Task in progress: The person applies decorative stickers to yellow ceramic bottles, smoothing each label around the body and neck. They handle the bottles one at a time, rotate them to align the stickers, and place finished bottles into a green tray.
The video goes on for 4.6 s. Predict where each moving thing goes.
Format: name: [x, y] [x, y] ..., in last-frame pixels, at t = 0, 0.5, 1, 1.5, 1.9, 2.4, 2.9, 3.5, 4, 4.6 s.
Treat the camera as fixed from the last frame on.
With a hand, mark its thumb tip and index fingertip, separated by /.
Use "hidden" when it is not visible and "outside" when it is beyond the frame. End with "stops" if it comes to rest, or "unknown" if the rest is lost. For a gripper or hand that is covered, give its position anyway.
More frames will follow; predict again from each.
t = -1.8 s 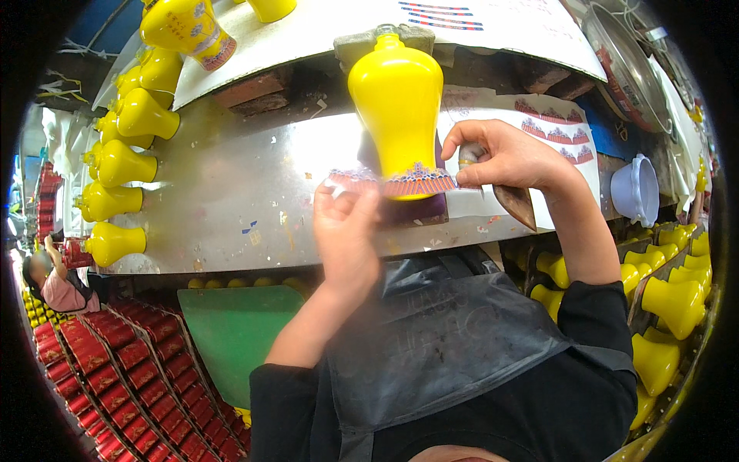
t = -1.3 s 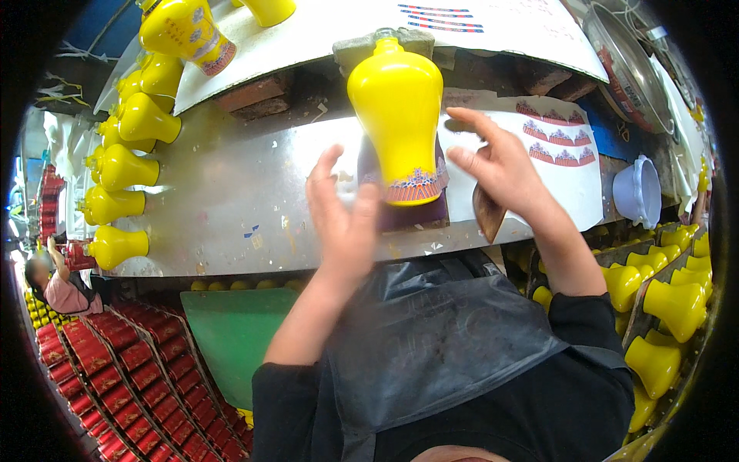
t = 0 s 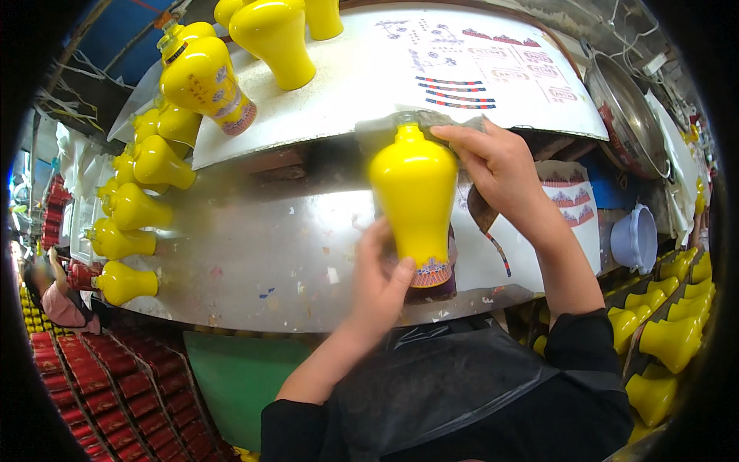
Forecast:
brown flat scraper: [482, 208] [485, 224] [478, 301] [475, 297] [471, 302] [471, 300] [467, 303] [465, 304] [468, 303] [484, 238]
left hand: [408, 261]/[382, 215] [427, 283]/[392, 223] [415, 274]/[396, 226] [419, 274]/[380, 219] [411, 256]/[378, 210] [406, 257]/[377, 211] [408, 258]/[379, 210] [410, 260]/[378, 213] [412, 261]/[386, 217] [409, 266]/[381, 211]
right hand: [459, 150]/[441, 131] [460, 158]/[446, 129] [440, 260]/[436, 211] [441, 251]/[436, 203] [436, 256]/[433, 206] [439, 252]/[435, 205] [435, 257]/[437, 204] [434, 259]/[438, 209] [438, 257]/[440, 207] [489, 212]/[480, 199]

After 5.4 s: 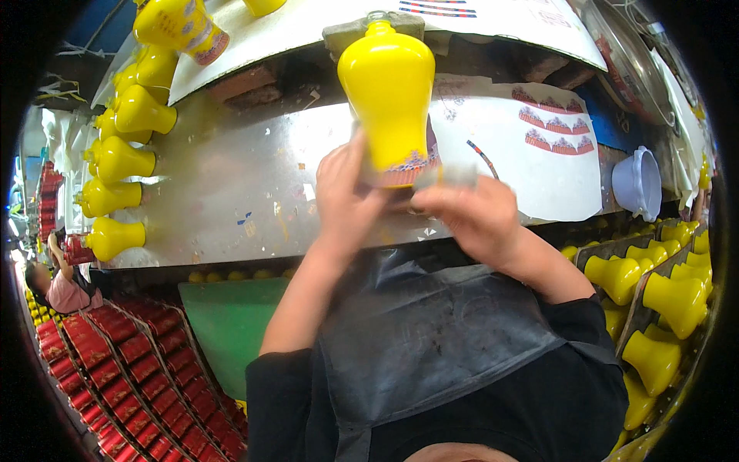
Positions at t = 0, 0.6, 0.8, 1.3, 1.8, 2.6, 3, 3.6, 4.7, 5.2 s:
pink and blue patterned decal band: [404, 172] [397, 177] [398, 178] [405, 177] [405, 173] [408, 163] [406, 164] [414, 169] [418, 164] [400, 168]
brown flat scraper: [423, 206] [442, 217] [442, 217] [446, 216] [438, 232] [436, 217] [447, 219] [469, 212] [441, 241] [453, 232]
left hand: [390, 180]/[363, 127] [365, 169]/[341, 126] [372, 168]/[346, 127] [390, 207]/[379, 168] [394, 205]/[368, 164] [400, 192]/[383, 142] [405, 168]/[381, 107] [397, 174]/[357, 118] [408, 170]/[388, 120] [399, 172]/[372, 110]
right hand: [438, 195]/[424, 183] [416, 164]/[429, 121] [417, 166]/[430, 125] [417, 167]/[433, 124] [417, 186]/[437, 114] [412, 177]/[430, 108] [420, 162]/[435, 103] [434, 161]/[437, 171] [436, 199]/[404, 170] [452, 185]/[428, 141]

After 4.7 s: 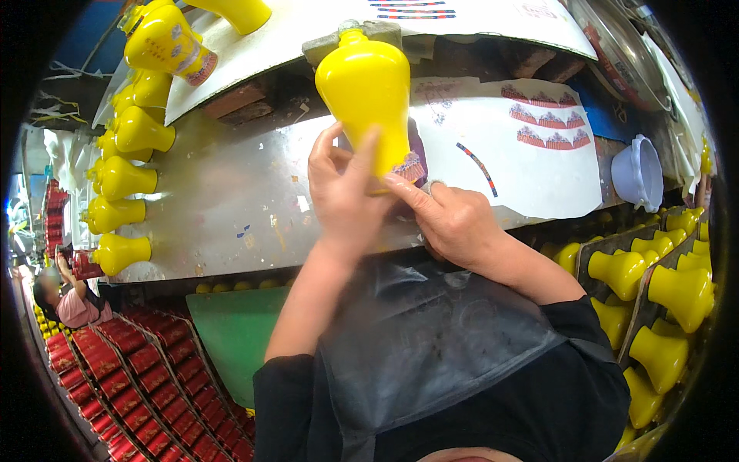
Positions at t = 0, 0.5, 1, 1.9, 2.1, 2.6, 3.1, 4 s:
pink and blue patterned decal band: [405, 171] [387, 176] [394, 173] [392, 176] [391, 177] [389, 176] [392, 175] [383, 176]
brown flat scraper: [432, 246] [443, 237] [439, 228] [446, 218] [444, 219] [443, 219] [444, 215] [431, 149]
left hand: [397, 178]/[372, 129] [388, 180]/[354, 121] [385, 171]/[341, 123] [376, 177]/[344, 131] [379, 172]/[344, 129] [378, 172]/[344, 127] [379, 174]/[343, 130] [399, 182]/[345, 130]
right hand: [427, 205]/[390, 178] [442, 189]/[412, 147] [421, 167]/[411, 133] [408, 166]/[403, 131] [404, 166]/[402, 132] [399, 166]/[401, 130] [404, 163]/[399, 128] [432, 148]/[427, 121]

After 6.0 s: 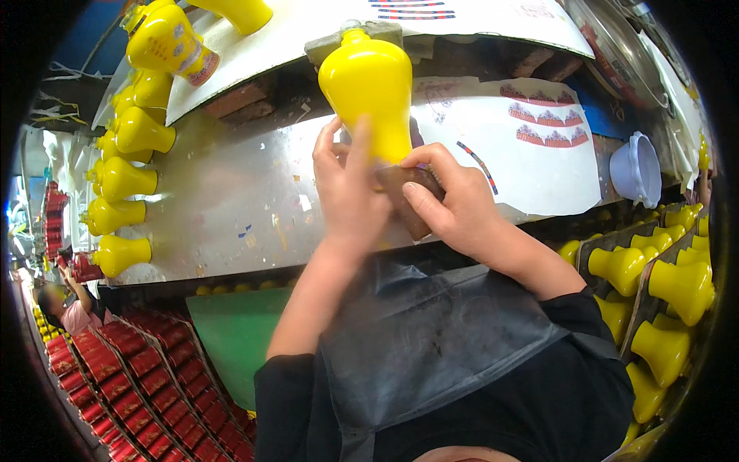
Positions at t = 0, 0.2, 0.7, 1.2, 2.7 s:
brown flat scraper: [410, 196] [439, 185] [398, 155] [421, 187] [382, 146]
left hand: [385, 175]/[358, 117] [395, 184]/[351, 118] [391, 179]/[343, 121] [400, 176]/[359, 115] [399, 180]/[345, 118]
right hand: [424, 185]/[422, 162] [441, 164]/[442, 144] [413, 160]/[402, 139] [423, 176]/[423, 154] [399, 151]/[377, 136]

